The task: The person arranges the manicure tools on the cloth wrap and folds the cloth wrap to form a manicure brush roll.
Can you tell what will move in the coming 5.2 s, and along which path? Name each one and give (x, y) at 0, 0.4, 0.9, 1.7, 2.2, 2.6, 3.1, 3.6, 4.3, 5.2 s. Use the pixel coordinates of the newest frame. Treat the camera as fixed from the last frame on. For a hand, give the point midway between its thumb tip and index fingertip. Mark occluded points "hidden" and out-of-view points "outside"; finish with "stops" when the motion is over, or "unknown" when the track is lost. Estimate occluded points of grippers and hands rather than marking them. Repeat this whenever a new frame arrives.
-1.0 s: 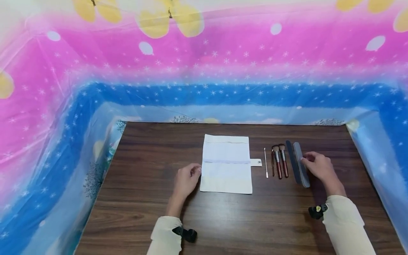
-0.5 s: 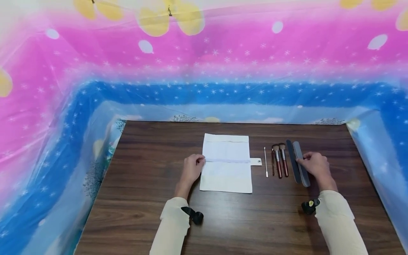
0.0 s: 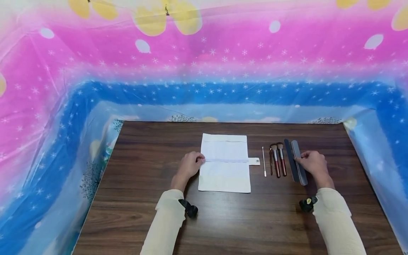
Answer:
gray nail file: (299, 163) (299, 163) (290, 153) (262, 146) (243, 144) (226, 139) (215, 138) (213, 142) (213, 146) (213, 149)
right hand: (290, 157) (291, 157) (280, 148) (256, 140) (239, 139) (222, 135) (212, 134) (210, 138) (210, 144) (210, 138)

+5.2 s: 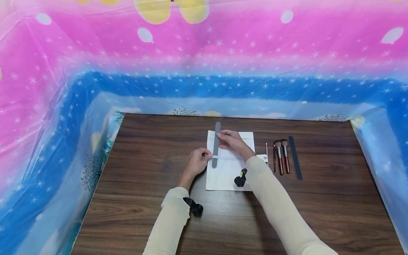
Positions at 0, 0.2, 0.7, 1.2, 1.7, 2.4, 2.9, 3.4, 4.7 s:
gray nail file: (216, 145) (216, 145) (215, 150) (216, 150) (215, 154) stops
black nail file: (295, 158) (295, 158) (295, 158) (295, 158) (295, 158) (295, 158) (295, 158) (297, 159) (296, 149)
left hand: (208, 154) (208, 154) (208, 154) (207, 154) (207, 153) (207, 154) (214, 152) (217, 155) (217, 157)
right hand: (213, 134) (213, 135) (212, 140) (213, 133) (212, 142) (212, 145) (247, 135) (290, 142) (286, 140)

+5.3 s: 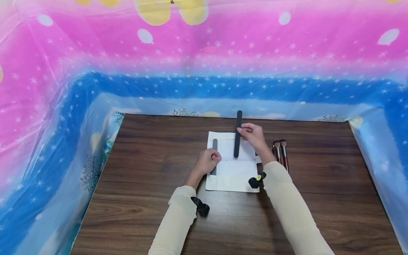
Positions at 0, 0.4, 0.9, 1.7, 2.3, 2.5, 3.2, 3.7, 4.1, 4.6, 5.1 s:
black nail file: (238, 134) (228, 136) (224, 152) (225, 154) (224, 158) stops
red-handled makeup brush: (285, 156) (285, 156) (285, 156) (285, 156) (285, 156) (285, 156) (285, 156) (285, 156) (286, 157) (276, 139) (238, 139)
left hand: (216, 157) (216, 157) (216, 157) (216, 157) (216, 156) (216, 156) (227, 155) stops
right hand: (234, 128) (224, 132) (220, 146) (222, 142) (221, 148) (221, 147) (256, 135) (284, 149) (278, 152) (267, 137) (234, 135)

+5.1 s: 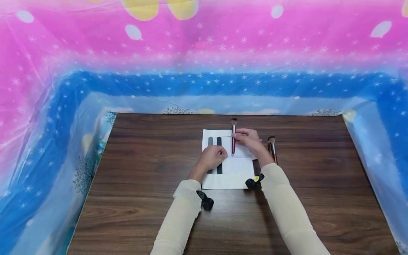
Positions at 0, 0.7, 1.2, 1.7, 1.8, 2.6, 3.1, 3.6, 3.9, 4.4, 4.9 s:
red-handled makeup brush: (233, 136) (229, 146) (231, 146) (231, 151) (231, 151) (232, 158) (237, 159) stops
red-handled makeup brush: (274, 151) (274, 151) (274, 151) (274, 151) (274, 151) (274, 151) (274, 151) (278, 153) (279, 148) (255, 134) (240, 139)
right hand: (229, 132) (224, 143) (224, 139) (224, 147) (223, 146) (224, 150) (266, 139) (269, 152) (271, 145) (246, 131) (234, 135)

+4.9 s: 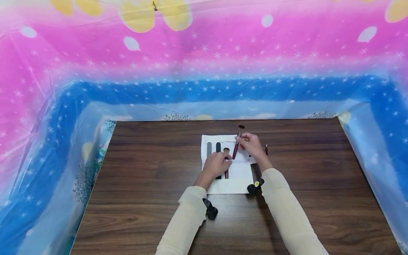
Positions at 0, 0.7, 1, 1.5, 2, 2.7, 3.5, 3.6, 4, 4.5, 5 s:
red-handled makeup brush: (237, 142) (235, 151) (235, 149) (234, 163) stops
thin dark red brush: (266, 150) (266, 150) (266, 150) (266, 150) (268, 152) (269, 154) (248, 145) (244, 145) (240, 149) stops
right hand: (232, 139) (231, 147) (229, 140) (230, 156) (245, 148) (263, 154) (242, 139) (238, 140) (235, 144) (236, 143) (234, 147)

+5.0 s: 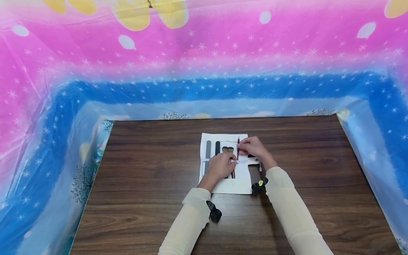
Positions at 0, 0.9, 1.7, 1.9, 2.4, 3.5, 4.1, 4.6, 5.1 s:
thin dark red brush: (238, 150) (238, 158) (238, 165) stops
metal cuticle pusher: (260, 166) (260, 166) (260, 166) (260, 157) (263, 157) (247, 146) (244, 157) (244, 158) (243, 166)
right hand: (233, 146) (234, 152) (254, 146) (255, 151) (254, 151) (240, 138) (238, 149) (237, 143) (239, 155)

